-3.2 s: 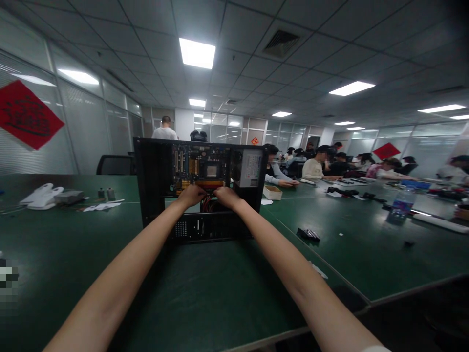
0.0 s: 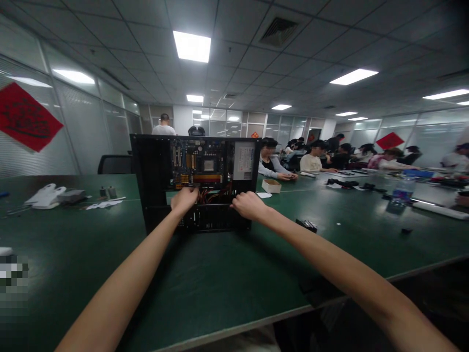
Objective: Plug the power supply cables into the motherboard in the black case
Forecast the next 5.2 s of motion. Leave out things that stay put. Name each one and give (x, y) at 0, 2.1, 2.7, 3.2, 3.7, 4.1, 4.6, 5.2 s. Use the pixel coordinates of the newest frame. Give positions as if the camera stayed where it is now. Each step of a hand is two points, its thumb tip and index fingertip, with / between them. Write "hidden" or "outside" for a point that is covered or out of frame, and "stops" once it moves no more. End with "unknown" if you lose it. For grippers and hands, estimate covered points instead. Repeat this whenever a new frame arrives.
black computer case: (198, 186) (153, 201) (152, 201) (151, 199) (179, 192) (183, 188) (197, 182) (196, 183)
right hand: (231, 206)/(237, 205) (120, 241)/(116, 228) (115, 244)/(122, 226) (96, 273)/(97, 282) (153, 247)/(162, 240) (204, 225)/(214, 222) (229, 203)/(235, 202) (227, 204)/(236, 204)

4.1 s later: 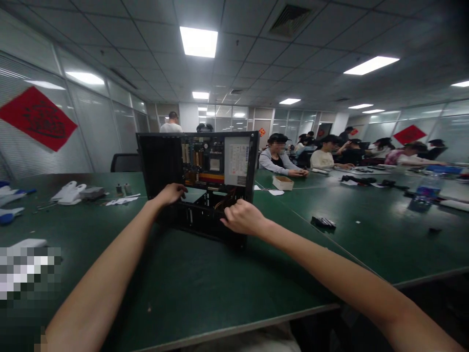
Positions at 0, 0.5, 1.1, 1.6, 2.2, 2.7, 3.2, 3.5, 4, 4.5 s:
black computer case: (199, 185) (212, 179) (212, 179) (214, 182) (212, 182) (216, 183) stops
multicolored power cable bundle: (224, 202) (224, 202) (224, 202) (224, 202) (229, 194) (227, 195) (216, 185) (218, 186) (224, 185) (229, 191)
left hand: (183, 192)/(187, 193) (208, 192)/(198, 202) (210, 204)/(199, 208) (205, 211)/(202, 213) (206, 212)/(199, 215) (208, 211)/(206, 207) (209, 181)/(210, 170) (208, 181)/(212, 168) (215, 187)/(220, 168) (219, 188)/(222, 170)
right hand: (221, 221)/(231, 218) (243, 199)/(248, 198) (241, 201)/(250, 200) (241, 201)/(249, 202) (221, 206)/(223, 207) (219, 192)/(225, 201) (216, 173)/(217, 187) (214, 186)/(221, 193) (214, 189)/(218, 187) (217, 181)/(223, 188)

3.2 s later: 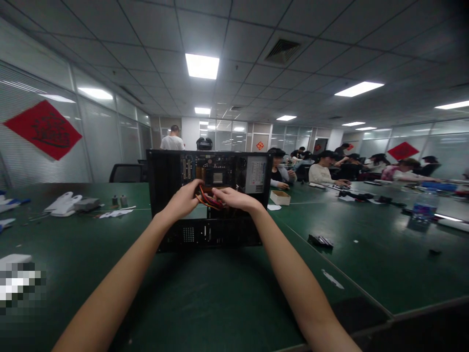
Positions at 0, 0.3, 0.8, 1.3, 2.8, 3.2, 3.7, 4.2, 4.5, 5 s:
multicolored power cable bundle: (210, 200) (212, 203) (218, 203) (223, 210) (216, 195) (213, 204) (222, 208) stops
left hand: (204, 196)/(206, 185) (203, 196)/(208, 183) (209, 203)/(214, 184) (213, 204)/(217, 185) (205, 187)/(208, 181) (206, 194)/(209, 190) (213, 199)/(216, 199) (211, 202)/(214, 200) (211, 201)/(213, 197) (212, 201)/(212, 201)
right hand: (211, 188)/(213, 201) (208, 202)/(215, 209) (208, 205)/(212, 203) (211, 197)/(217, 204) (222, 177)/(213, 170) (220, 193)/(213, 187) (229, 205)/(228, 203) stops

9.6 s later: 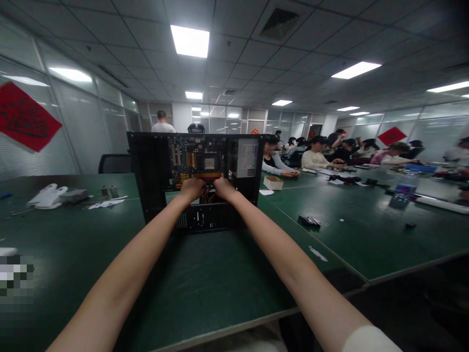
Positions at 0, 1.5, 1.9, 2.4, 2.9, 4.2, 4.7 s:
black computer case: (198, 183) (198, 183) (199, 183) (201, 182) (201, 183) (177, 195) (180, 196)
multicolored power cable bundle: (208, 194) (208, 194) (222, 196) stops
left hand: (205, 188)/(204, 190) (204, 189)/(205, 190) (206, 195)/(201, 202) (201, 196)/(195, 204) (191, 184)/(190, 195) unknown
right hand: (219, 190)/(215, 188) (218, 188)/(216, 188) (225, 197)/(233, 201) (234, 204)/(240, 204) (227, 205)/(232, 206) (136, 236)/(142, 232) (137, 241)/(143, 233)

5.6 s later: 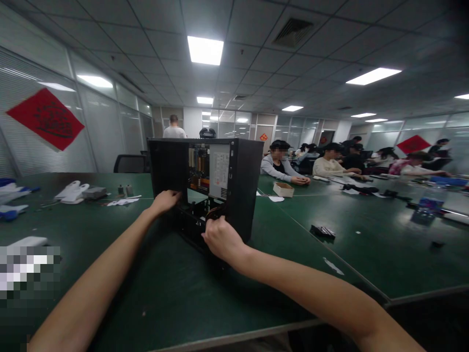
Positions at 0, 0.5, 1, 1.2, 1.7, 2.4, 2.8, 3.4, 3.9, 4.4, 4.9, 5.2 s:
black computer case: (205, 196) (214, 186) (217, 184) (217, 187) stops
multicolored power cable bundle: (215, 211) (215, 211) (215, 211) (215, 211) (215, 211) (215, 211) (232, 201) (225, 199) (224, 193) stops
left hand: (181, 193)/(179, 202) (194, 199)/(191, 200) (211, 204)/(196, 209) (209, 210)/(195, 210) (202, 218)/(194, 214) (199, 220)/(197, 217) (198, 219)/(199, 218) (211, 214)/(212, 206) (214, 186)/(210, 180) (211, 185)/(212, 173) (213, 184)/(214, 177) (214, 184)/(215, 179)
right hand: (202, 235)/(213, 232) (237, 215)/(244, 214) (246, 207)/(252, 206) (246, 208)/(253, 208) (245, 210)/(254, 209) (244, 212)/(254, 212) (231, 204)/(237, 205) (228, 189)/(222, 185) (228, 173)/(220, 171) (222, 178)/(215, 176) (222, 179)/(216, 178) (224, 180)/(217, 179)

